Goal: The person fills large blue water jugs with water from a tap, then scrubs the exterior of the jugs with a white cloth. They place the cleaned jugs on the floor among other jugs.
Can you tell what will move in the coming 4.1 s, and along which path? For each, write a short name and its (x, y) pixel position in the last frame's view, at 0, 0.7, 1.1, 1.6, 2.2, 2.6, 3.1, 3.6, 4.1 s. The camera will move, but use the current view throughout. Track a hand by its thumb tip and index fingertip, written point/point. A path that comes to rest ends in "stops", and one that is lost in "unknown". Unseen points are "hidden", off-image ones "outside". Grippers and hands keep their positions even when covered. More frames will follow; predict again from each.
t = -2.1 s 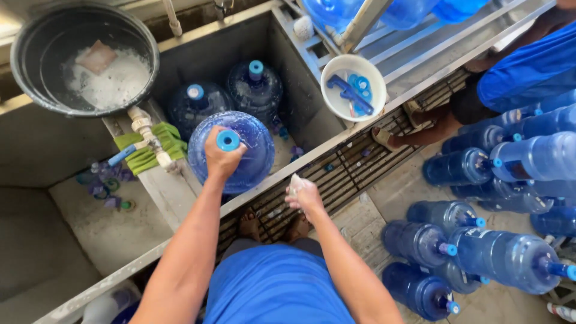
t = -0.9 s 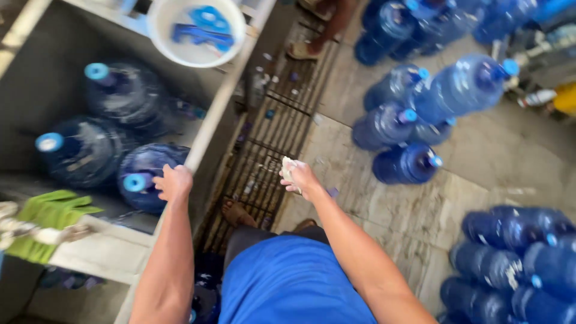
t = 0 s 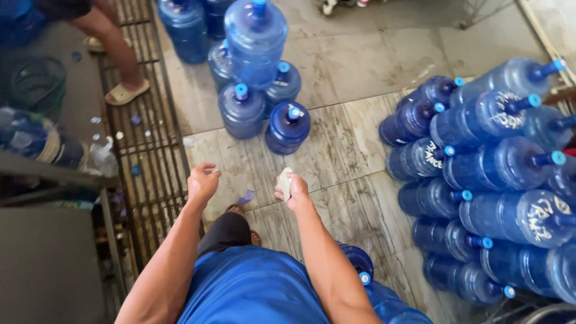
white cloth: (284, 184) (296, 123) (291, 124) (322, 123) (308, 128) (262, 117) (168, 198) (78, 257) outside
light blue water jug: (255, 40) (255, 40) (237, 74) (241, 82) (271, 93) (238, 169) outside outside outside
left hand: (217, 172)/(215, 168) (238, 96)/(238, 93) (241, 62)/(230, 45) (244, 71)/(231, 59) (211, 66)/(184, 61) (151, 161)/(119, 174) outside outside outside
right hand: (285, 173)/(279, 174) (299, 114)/(291, 115) (293, 114)/(286, 115) (323, 114)/(314, 116) (306, 117)/(299, 121) (257, 112)/(257, 121) (160, 195)/(159, 197) (71, 258)/(73, 256) outside

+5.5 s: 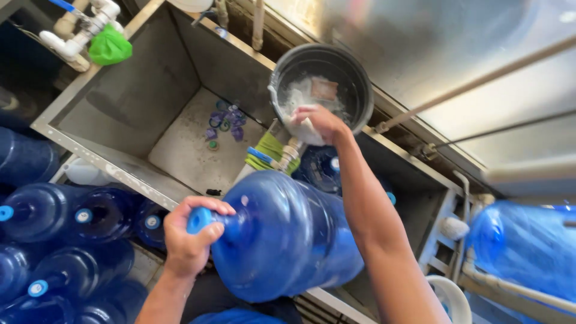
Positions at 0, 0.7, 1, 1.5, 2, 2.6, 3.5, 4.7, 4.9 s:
white cloth: (304, 129) (292, 233) (334, 216) (292, 190) (286, 232) (311, 261) (225, 247) (335, 241) (278, 288)
light blue water jug: (286, 236) (282, 247) (273, 250) (290, 280) (260, 261) (240, 251) (247, 252) (240, 260) (248, 256)
left hand: (223, 224)/(217, 209) (226, 225)/(210, 202) (188, 231)/(158, 205) (267, 248)/(257, 232) (206, 221)/(179, 209) (151, 204)/(120, 194) (176, 210)/(146, 198) (153, 249)/(132, 221) (158, 221)/(135, 211)
right hand: (295, 125)/(294, 126) (304, 212)/(298, 189) (332, 215)/(332, 200) (287, 190)/(283, 168) (265, 242)/(282, 215) (299, 249)/(315, 241) (214, 260)/(226, 228) (325, 235)/(333, 221) (264, 282)/(284, 266)

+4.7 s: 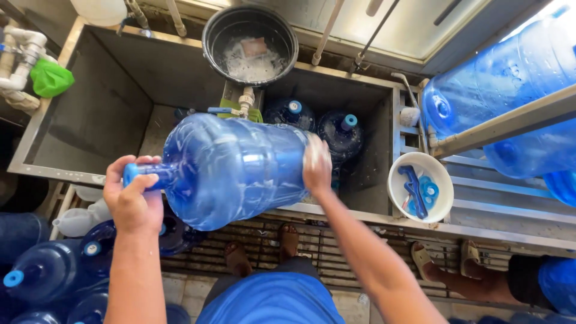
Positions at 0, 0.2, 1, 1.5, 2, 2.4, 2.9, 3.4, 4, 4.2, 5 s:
white cloth: (312, 151) (274, 182) (331, 185) (344, 210) (350, 250) (342, 312) outside outside outside outside outside
light blue water jug: (236, 171) (245, 175) (298, 150) (408, 142) (384, 178) (393, 184) (379, 207) hidden hidden hidden hidden
left hand: (163, 177)/(137, 161) (159, 164)/(137, 165) (207, 134)/(191, 121) (334, 114)/(335, 105) (354, 183)/(354, 171) (364, 169)/(364, 146) (341, 187)/(345, 168) (329, 221)/(328, 220) outside outside outside
right hand: (303, 150)/(304, 136) (262, 182)/(272, 164) (334, 179)/(323, 179) (349, 203)/(344, 202) (358, 249)/(354, 244) (352, 308)/(350, 303) outside outside outside outside outside

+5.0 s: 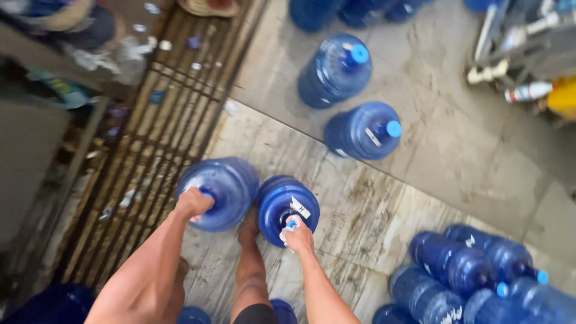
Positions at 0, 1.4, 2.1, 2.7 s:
white cloth: (285, 234) hidden outside hidden
pale purplish-blue water jug: (219, 193) outside hidden outside

